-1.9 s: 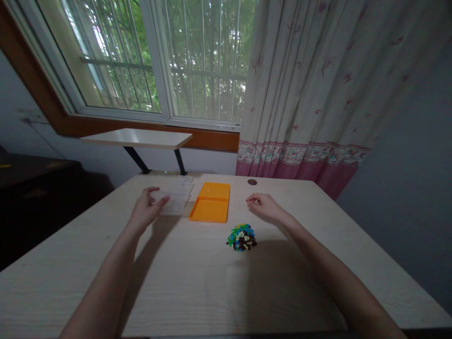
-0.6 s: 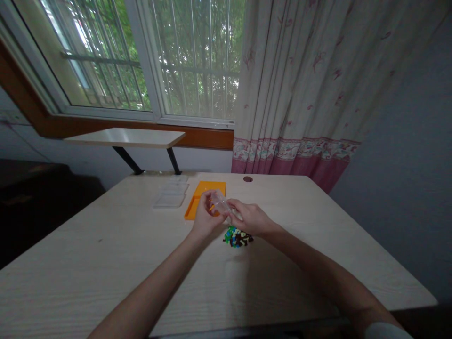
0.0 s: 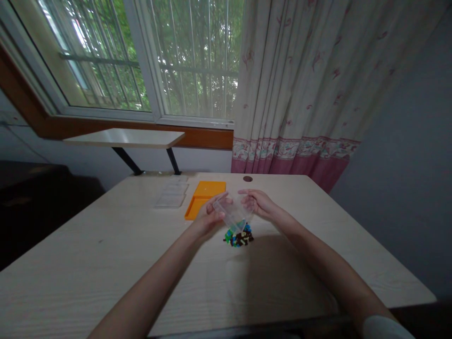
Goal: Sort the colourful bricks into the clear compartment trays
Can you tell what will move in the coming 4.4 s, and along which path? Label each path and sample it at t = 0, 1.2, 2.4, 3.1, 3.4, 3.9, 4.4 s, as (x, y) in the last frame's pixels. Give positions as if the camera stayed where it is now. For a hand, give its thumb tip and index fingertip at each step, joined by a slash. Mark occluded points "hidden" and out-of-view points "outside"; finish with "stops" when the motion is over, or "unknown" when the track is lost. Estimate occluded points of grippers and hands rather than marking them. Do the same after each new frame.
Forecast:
clear hinged plastic box: (234, 211) (236, 203) stops
clear hinged plastic box: (169, 200) (169, 200) (164, 202) (164, 186) (218, 197) (230, 204) (229, 207)
left hand: (224, 214)/(226, 195) (224, 218)/(226, 211) (176, 192)/(163, 191) (160, 187)/(147, 183) (213, 200)/(208, 191) (221, 206)/(219, 195) (228, 212)/(220, 197)
right hand: (247, 192)/(239, 192) (245, 217)/(246, 189) (241, 217)/(245, 192) (246, 199)/(251, 185) (240, 205)/(241, 179) (229, 216)/(226, 199) (230, 220)/(226, 206)

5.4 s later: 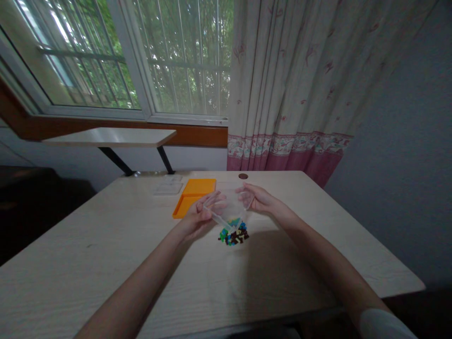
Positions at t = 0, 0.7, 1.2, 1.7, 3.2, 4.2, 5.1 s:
clear hinged plastic box: (230, 209) (236, 206) (250, 201) (246, 201) stops
clear hinged plastic box: (167, 189) (167, 189) (167, 189) (167, 189) hidden (234, 213) (239, 210)
left hand: (212, 214)/(219, 194) (229, 220)/(222, 198) (213, 215)/(216, 213) (209, 215)/(212, 217) unknown
right hand: (244, 183)/(237, 191) (249, 217)/(249, 188) (263, 212)/(262, 192) (258, 214)/(257, 191) (261, 202)/(263, 186) (240, 229)/(238, 207) (263, 199)/(255, 189)

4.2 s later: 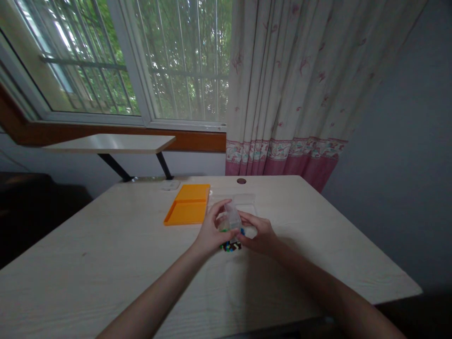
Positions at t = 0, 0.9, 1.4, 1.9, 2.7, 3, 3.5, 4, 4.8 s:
clear hinged plastic box: (218, 201) (218, 201) (218, 201) (218, 209) (216, 208) (212, 208) (212, 208) stops
clear hinged plastic box: (245, 203) (245, 203) (245, 203) (245, 203) (240, 207) (236, 207) stops
clear hinged plastic box: (232, 219) (237, 216) (242, 213) (269, 206) (263, 206) (260, 206) stops
small clear plastic box: (170, 186) (170, 186) (170, 186) (170, 186) (170, 186) (170, 186) (170, 186) (167, 187) (151, 197)
left hand: (237, 229)/(230, 202) (226, 231)/(228, 208) (230, 228)/(226, 205) (204, 222)/(207, 218) (204, 222)/(202, 225) (198, 223)/(195, 226) (200, 223)/(197, 225) (167, 191)/(169, 181) (151, 202)/(146, 197)
right hand: (238, 234)/(236, 213) (261, 204)/(253, 194) (257, 224)/(258, 189) (282, 216)/(280, 191) (276, 216)/(275, 193) (271, 216)/(271, 193) (272, 216)/(272, 192) (272, 212)/(271, 193) (272, 211)/(271, 194)

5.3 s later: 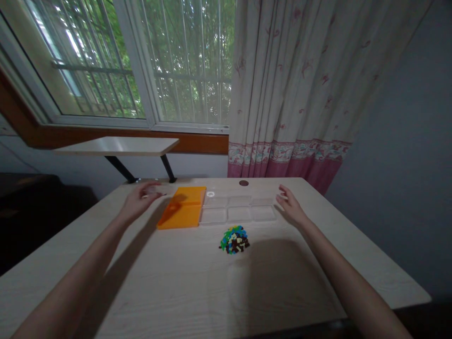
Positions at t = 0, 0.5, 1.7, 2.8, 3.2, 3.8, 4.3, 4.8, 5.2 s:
small clear plastic box: (157, 190) (234, 224) (235, 222) (284, 209) (283, 208) (281, 206) (279, 207) stops
left hand: (162, 195)/(161, 188) (238, 234)/(232, 214) (231, 239)/(225, 218) (197, 225)/(201, 224) (197, 225)/(199, 226) (196, 225)/(197, 228) (194, 225)/(194, 228) (203, 224)/(206, 225) (219, 236)/(226, 229)
right hand: (277, 198)/(279, 187) (241, 240)/(238, 226) (246, 236)/(246, 205) (291, 220)/(287, 202) (290, 219)/(287, 199) (289, 218)/(288, 196) (286, 218)/(286, 196) (274, 206)/(269, 197) (240, 254)/(234, 229)

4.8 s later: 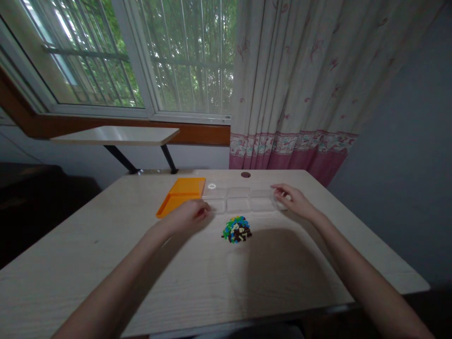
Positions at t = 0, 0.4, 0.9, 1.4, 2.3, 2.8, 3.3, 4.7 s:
pile of colourful bricks: (237, 230) (235, 229) (235, 231) (235, 237) (236, 238) stops
small brown brick: hidden hidden hidden hidden hidden hidden (253, 231) (247, 217)
left hand: (205, 213)/(209, 215) (221, 226)/(228, 219) (225, 226)/(232, 219) (224, 231)/(232, 226) (221, 231)/(229, 228) (217, 230)/(224, 229) (217, 231)/(223, 230) (236, 219)/(241, 219)
right hand: (277, 197)/(272, 188) (243, 242)/(237, 219) (239, 244)/(235, 218) (239, 251)/(232, 226) (250, 229)/(243, 227) (255, 232)/(249, 233) (256, 236)/(255, 234) (249, 217)/(253, 224)

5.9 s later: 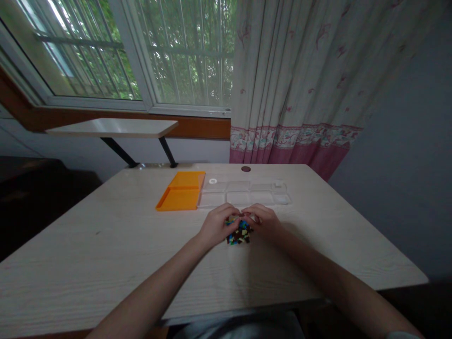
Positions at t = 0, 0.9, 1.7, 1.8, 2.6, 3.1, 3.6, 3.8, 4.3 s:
small brown brick: (242, 215) (255, 202) (239, 195) (230, 195) (220, 201) stops
small blue brick: hidden hidden hidden hidden hidden (240, 220) (237, 216) (237, 214) (247, 202)
left hand: (238, 219)/(241, 217) (233, 219)/(231, 221) (235, 221)/(232, 224) (235, 222)/(232, 225) (224, 222)/(227, 221) (229, 218)/(230, 221) (235, 214)/(234, 221) (234, 212)/(233, 219) (226, 219)/(228, 223)
right hand: (244, 218)/(242, 215) (259, 205)/(255, 202) (243, 198)/(241, 196) (234, 197)/(232, 195) (245, 217)/(242, 218) (244, 219)/(240, 219) (240, 220)/(238, 216) (242, 217)/(240, 214) (251, 205)/(249, 202)

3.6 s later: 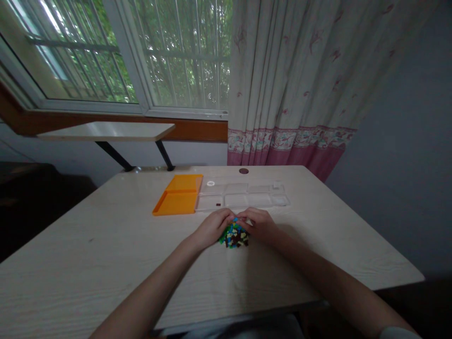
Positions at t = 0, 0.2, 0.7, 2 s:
small blue brick: (235, 219) (236, 217) (246, 205) (243, 203)
left hand: (234, 217)/(233, 224) (232, 216)/(232, 222) (225, 223)/(227, 226) (237, 219)/(239, 220)
right hand: (239, 223)/(236, 219) (241, 220)/(238, 217) (249, 208)/(248, 205) (244, 220)/(239, 219)

